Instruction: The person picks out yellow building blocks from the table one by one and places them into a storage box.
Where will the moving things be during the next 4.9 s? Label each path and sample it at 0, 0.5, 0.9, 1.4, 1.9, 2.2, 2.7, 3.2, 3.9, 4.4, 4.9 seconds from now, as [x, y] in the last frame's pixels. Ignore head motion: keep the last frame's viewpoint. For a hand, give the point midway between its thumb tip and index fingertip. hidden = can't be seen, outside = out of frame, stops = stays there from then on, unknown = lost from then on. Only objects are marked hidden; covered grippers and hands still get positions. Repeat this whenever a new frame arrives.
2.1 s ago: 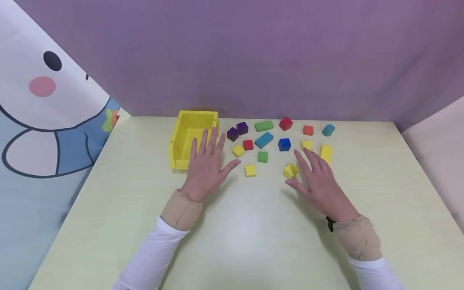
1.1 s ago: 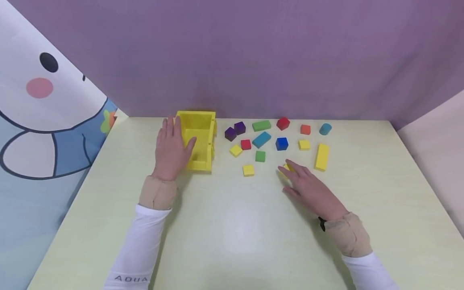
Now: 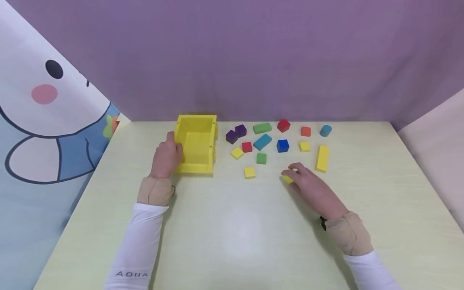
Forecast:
yellow cube block: [289, 177] [287, 176] [278, 170] [257, 161] [241, 155] [231, 154] [213, 153] [202, 152] [195, 157] stops
right hand: [285, 182] [283, 180] [275, 174] [253, 165] [238, 160] [227, 157] [209, 157] [198, 154] [192, 160] stops

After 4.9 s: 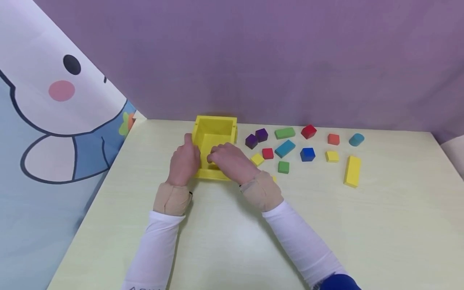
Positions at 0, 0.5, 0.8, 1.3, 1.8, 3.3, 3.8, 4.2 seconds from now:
small yellow square block: [257, 160] [257, 160] [257, 160] [257, 160] [257, 160] [256, 156] [254, 151] [248, 147]
right hand: [211, 164] [209, 162] [216, 157] [231, 152] [244, 157] [250, 159] [248, 154] [241, 150]

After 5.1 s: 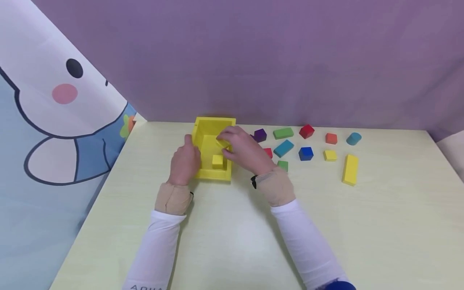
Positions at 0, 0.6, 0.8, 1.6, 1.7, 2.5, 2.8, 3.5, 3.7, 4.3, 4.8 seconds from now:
small yellow square block: hidden [213, 145] [208, 147] [205, 151] [204, 152] [210, 153] stops

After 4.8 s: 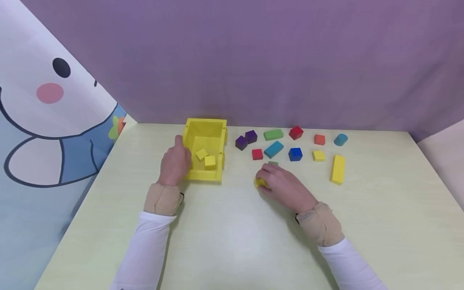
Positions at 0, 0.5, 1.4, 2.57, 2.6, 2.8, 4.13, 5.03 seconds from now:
small yellow square block: [260, 183] [260, 182] [257, 173] [221, 147] [220, 147] [213, 146] hidden [207, 152]
right hand: [258, 186] [258, 185] [255, 178] [217, 151] [216, 151] [210, 151] unknown

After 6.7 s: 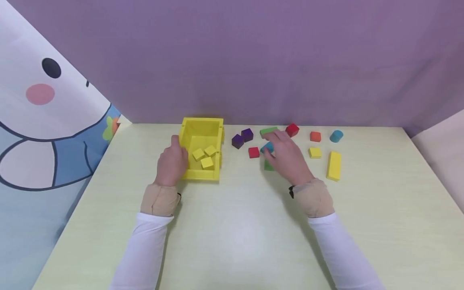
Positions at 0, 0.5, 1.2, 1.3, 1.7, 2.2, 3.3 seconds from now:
small yellow square block: [315, 152] [314, 152] [312, 152] [312, 152] [313, 151] [315, 147] [287, 136]
right hand: [262, 144] [292, 141] [310, 153] [310, 153] [312, 152] [311, 149] [282, 138]

